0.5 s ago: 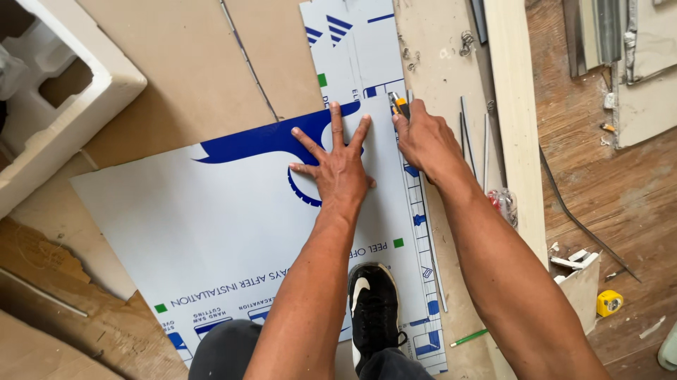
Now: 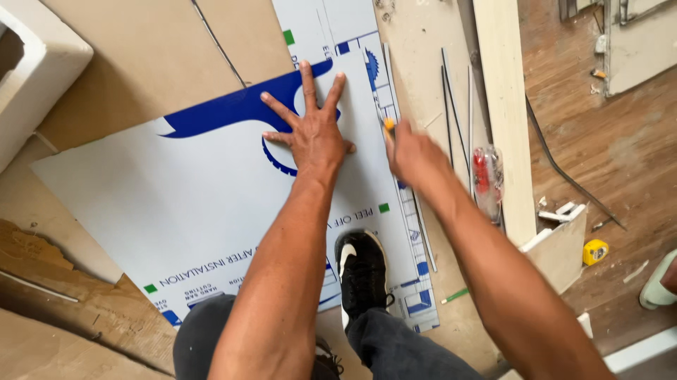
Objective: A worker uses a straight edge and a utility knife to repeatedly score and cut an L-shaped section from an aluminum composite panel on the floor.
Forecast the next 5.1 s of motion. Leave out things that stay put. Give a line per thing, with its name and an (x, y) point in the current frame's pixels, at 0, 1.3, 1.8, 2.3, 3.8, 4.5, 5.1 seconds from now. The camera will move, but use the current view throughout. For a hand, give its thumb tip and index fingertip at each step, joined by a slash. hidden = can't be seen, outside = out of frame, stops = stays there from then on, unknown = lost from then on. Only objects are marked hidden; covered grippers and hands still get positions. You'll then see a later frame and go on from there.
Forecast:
yellow and black utility knife: (389, 126) (374, 53) (382, 63) (391, 72) (450, 248) (378, 57) (437, 305)
right hand: (386, 134)/(399, 136) (371, 67)/(391, 69) (450, 363)/(454, 360) (387, 84)/(402, 90) (449, 259)/(462, 262) (378, 68)/(388, 73) (437, 306)/(440, 308)

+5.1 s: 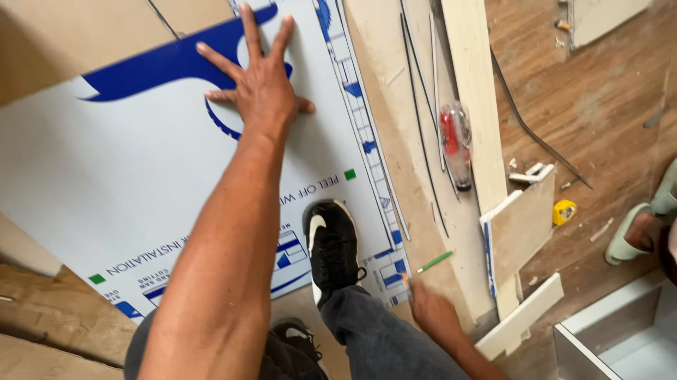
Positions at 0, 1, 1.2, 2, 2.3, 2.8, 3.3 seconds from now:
yellow and black utility knife: (406, 280) (328, 11) (323, 17) (429, 268) (381, 85) (318, 21) (350, 95)
left hand: (305, 112)/(287, 21) (290, 151)/(289, 74) (290, 151)/(289, 74) (298, 150)/(294, 75) (293, 154)/(293, 77) stops
right hand: (407, 281)/(410, 283) (330, 29)/(346, 42) (326, 33)/(342, 45) (425, 278)/(432, 267) (375, 114)/(388, 111) (323, 40)/(333, 36) (348, 135)/(359, 124)

